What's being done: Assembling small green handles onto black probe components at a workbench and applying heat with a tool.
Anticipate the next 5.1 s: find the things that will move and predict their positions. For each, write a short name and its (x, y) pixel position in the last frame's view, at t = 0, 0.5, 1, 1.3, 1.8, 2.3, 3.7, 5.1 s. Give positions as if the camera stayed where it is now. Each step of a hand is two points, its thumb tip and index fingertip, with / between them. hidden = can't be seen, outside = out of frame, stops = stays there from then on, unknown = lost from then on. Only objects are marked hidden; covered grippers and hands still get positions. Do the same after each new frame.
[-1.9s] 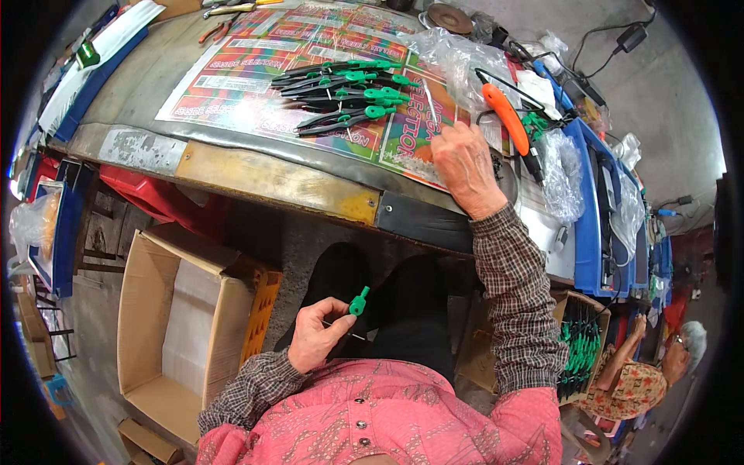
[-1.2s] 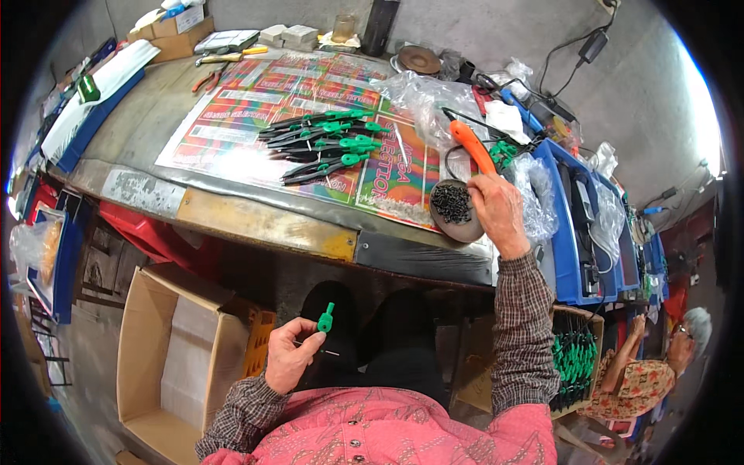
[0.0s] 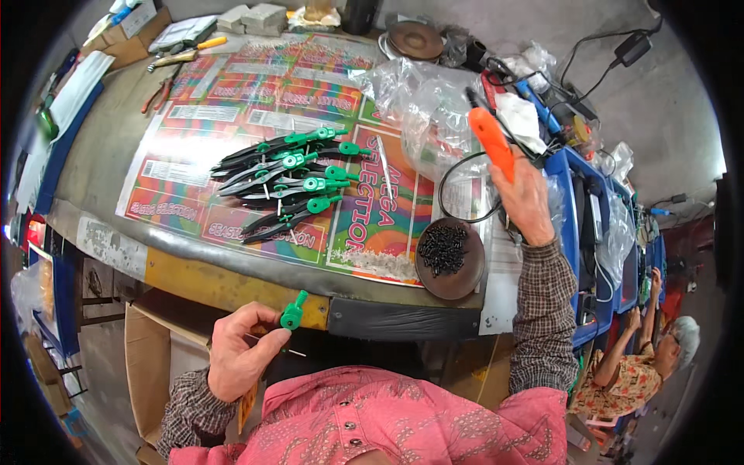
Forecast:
orange and black electric screwdriver: (496, 151) (504, 278) (490, 331) (489, 343) (474, 392) (459, 378) (361, 425) (284, 387)
black drawing compass with green handle: (286, 328) (282, 382) (290, 390) (284, 375) (278, 322) (297, 305) stops
left hand: (287, 336)/(282, 331) (285, 381)/(285, 378) (290, 391)/(291, 387) (284, 380)/(282, 375) (282, 329)/(276, 317) (293, 308)/(291, 301) (293, 315)/(290, 301) (297, 314)/(286, 309)
right hand: (498, 168)/(510, 153) (502, 265)/(489, 245) (551, 308)/(481, 283) (550, 322)/(480, 295) (456, 394)/(457, 321) (406, 374)/(433, 318) (340, 416)/(363, 333) (274, 385)/(300, 306)

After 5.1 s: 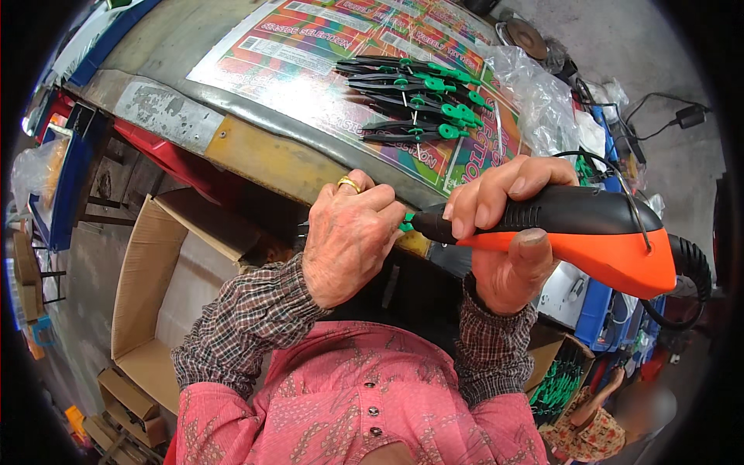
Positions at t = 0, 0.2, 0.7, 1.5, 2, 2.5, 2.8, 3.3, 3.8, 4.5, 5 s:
orange and black electric screwdriver: (558, 232) (555, 235) (551, 225) (572, 215) (646, 123) (579, 113) (554, 105) (565, 121) stops
black drawing compass with green handle: (398, 223) (396, 223) (399, 223) (400, 221) (391, 218) (392, 221) (387, 224) (388, 238) (388, 296) (385, 301) (377, 297)
left hand: (393, 236)/(389, 223) (393, 235)/(391, 224) (396, 231)/(390, 225) (396, 233)/(393, 222) (388, 232)/(388, 219) (384, 236)/(388, 219) (385, 238)/(387, 221) (394, 253)/(394, 225) (370, 279)/(390, 262) (376, 307)/(381, 288) (371, 308)/(378, 279)
right hand: (531, 238)/(519, 176) (510, 257)/(513, 181) (480, 224)/(495, 182) (498, 220)/(497, 154) (634, 111)/(629, 108) (570, 116)/(583, 114) (548, 112)/(564, 116) (524, 176)/(535, 152) (401, 311)/(414, 275) (387, 318)/(391, 302) (384, 313)/(384, 300)

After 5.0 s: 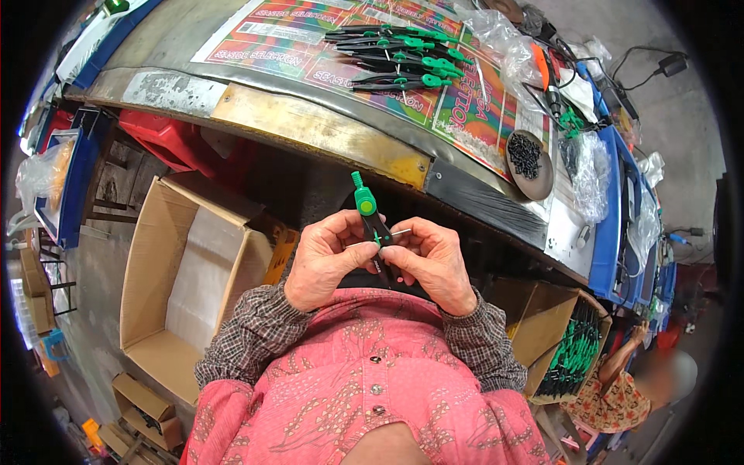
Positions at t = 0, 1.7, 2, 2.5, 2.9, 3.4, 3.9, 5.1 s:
black drawing compass with green handle: (379, 236) (376, 250) (372, 256) (372, 247) (371, 261) (374, 259) (370, 253) (338, 213)
left hand: (374, 246)/(379, 218) (362, 254)/(368, 218) (367, 268)/(375, 237) (363, 249)/(364, 241) (367, 242)/(371, 235) (363, 242)/(364, 239) (356, 236)/(358, 232) (321, 200)/(329, 194)
right hand: (387, 251)/(387, 239) (380, 261)/(388, 250) (382, 274)/(388, 259) (384, 258)/(390, 239) (374, 258)/(374, 255) (380, 254)/(381, 250) (376, 245)/(377, 242) (409, 36)/(399, 33)

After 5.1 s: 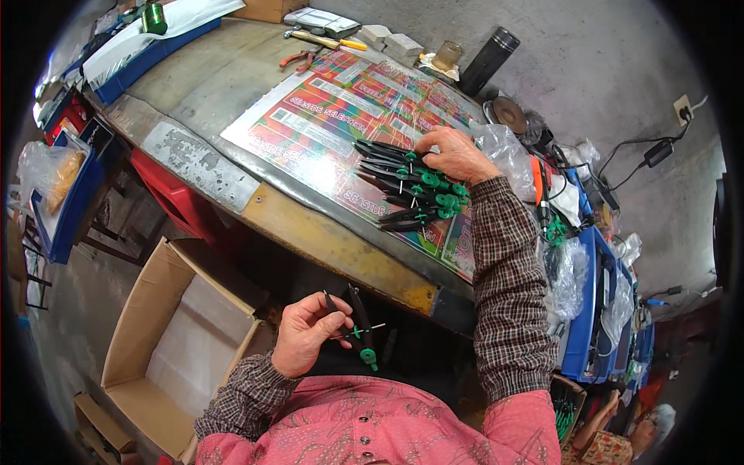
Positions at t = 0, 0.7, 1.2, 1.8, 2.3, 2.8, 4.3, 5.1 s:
black drawing compass with green handle: (355, 328) (349, 330) (349, 346) (355, 363) (355, 353) (350, 339) hidden hidden
black drawing compass with green handle: (401, 152) (409, 153) (368, 339) (364, 364) (362, 356) (355, 340) hidden hidden
black drawing compass with green handle: hidden hidden hidden hidden (391, 180) (387, 179) (353, 346) (352, 364)
bunch of black and green drawing compasses: hidden hidden hidden hidden hidden hidden (345, 341) (347, 360)
left hand: (340, 315)/(347, 310) (331, 316)/(339, 310) (341, 332)/(346, 320) (352, 356)/(355, 350) (349, 348)/(351, 341) (335, 331)/(340, 322) (328, 338)/(335, 325) (343, 361)/(345, 357)
right hand: (429, 157)/(419, 151) (419, 173)/(434, 171) (375, 353)/(381, 333) (365, 359)/(368, 354) (368, 346)/(372, 340) (410, 200)/(413, 191) (365, 358)/(373, 335) (358, 364)/(358, 358)

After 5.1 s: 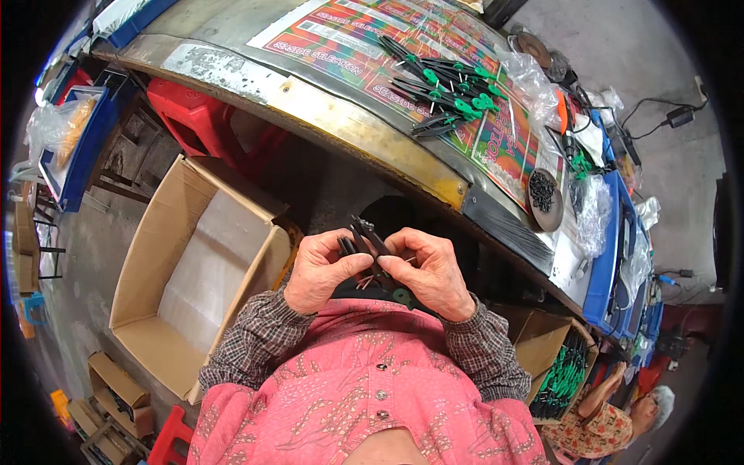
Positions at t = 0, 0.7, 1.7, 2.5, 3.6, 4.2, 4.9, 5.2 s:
black drawing compass with green handle: (379, 256) (379, 235) (370, 221) hidden hidden hidden hidden hidden
black drawing compass with green handle: (435, 95) (435, 95) (429, 104) (382, 256) hidden hidden hidden hidden
bunch of black and green drawing compasses: (372, 258) (372, 241) (364, 224) (376, 260) (426, 274) (522, 285) (627, 371) (594, 385)
left hand: (368, 258)/(371, 254) (363, 248)/(365, 239) (353, 222)/(353, 215) (370, 267)/(372, 257) (398, 274)/(405, 262) (481, 275)/(493, 247) (496, 296)/(496, 290) (490, 298)/(490, 295)
right hand: (384, 263)/(384, 257) (387, 247)/(388, 238) (447, 120)/(454, 110) (391, 268)/(391, 255) (406, 299)/(421, 278) (493, 292)/(515, 276) (611, 379)/(616, 381) (581, 391)/(583, 395)

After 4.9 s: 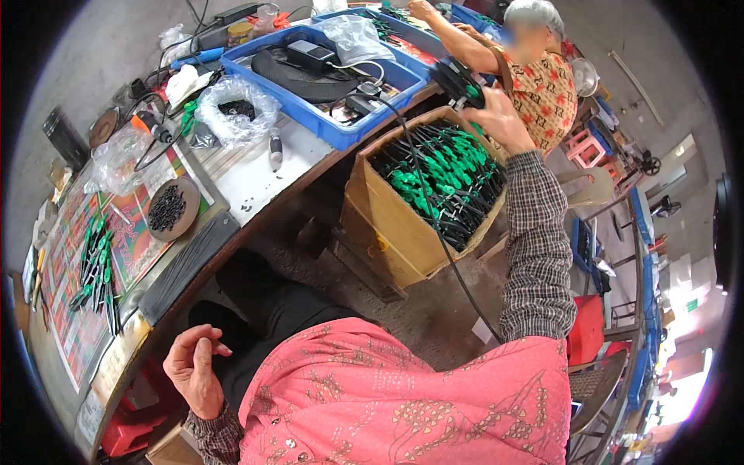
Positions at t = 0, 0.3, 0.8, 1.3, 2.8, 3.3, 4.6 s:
bunch of black and green drawing compasses: (463, 88) (480, 128) (458, 125) (455, 132) (455, 133) hidden hidden
left hand: (201, 340)/(206, 329) (225, 324)/(229, 317) (244, 311)/(248, 309) (253, 307)/(258, 305) (254, 317)/(260, 314) (241, 332)/(242, 324) (149, 367)/(146, 355)
right hand: (462, 116)/(472, 106) (479, 148)/(488, 144) (466, 135)/(472, 131) (462, 145)/(467, 137) (421, 151)/(433, 132) (339, 97)/(339, 84) (123, 297)/(117, 285)

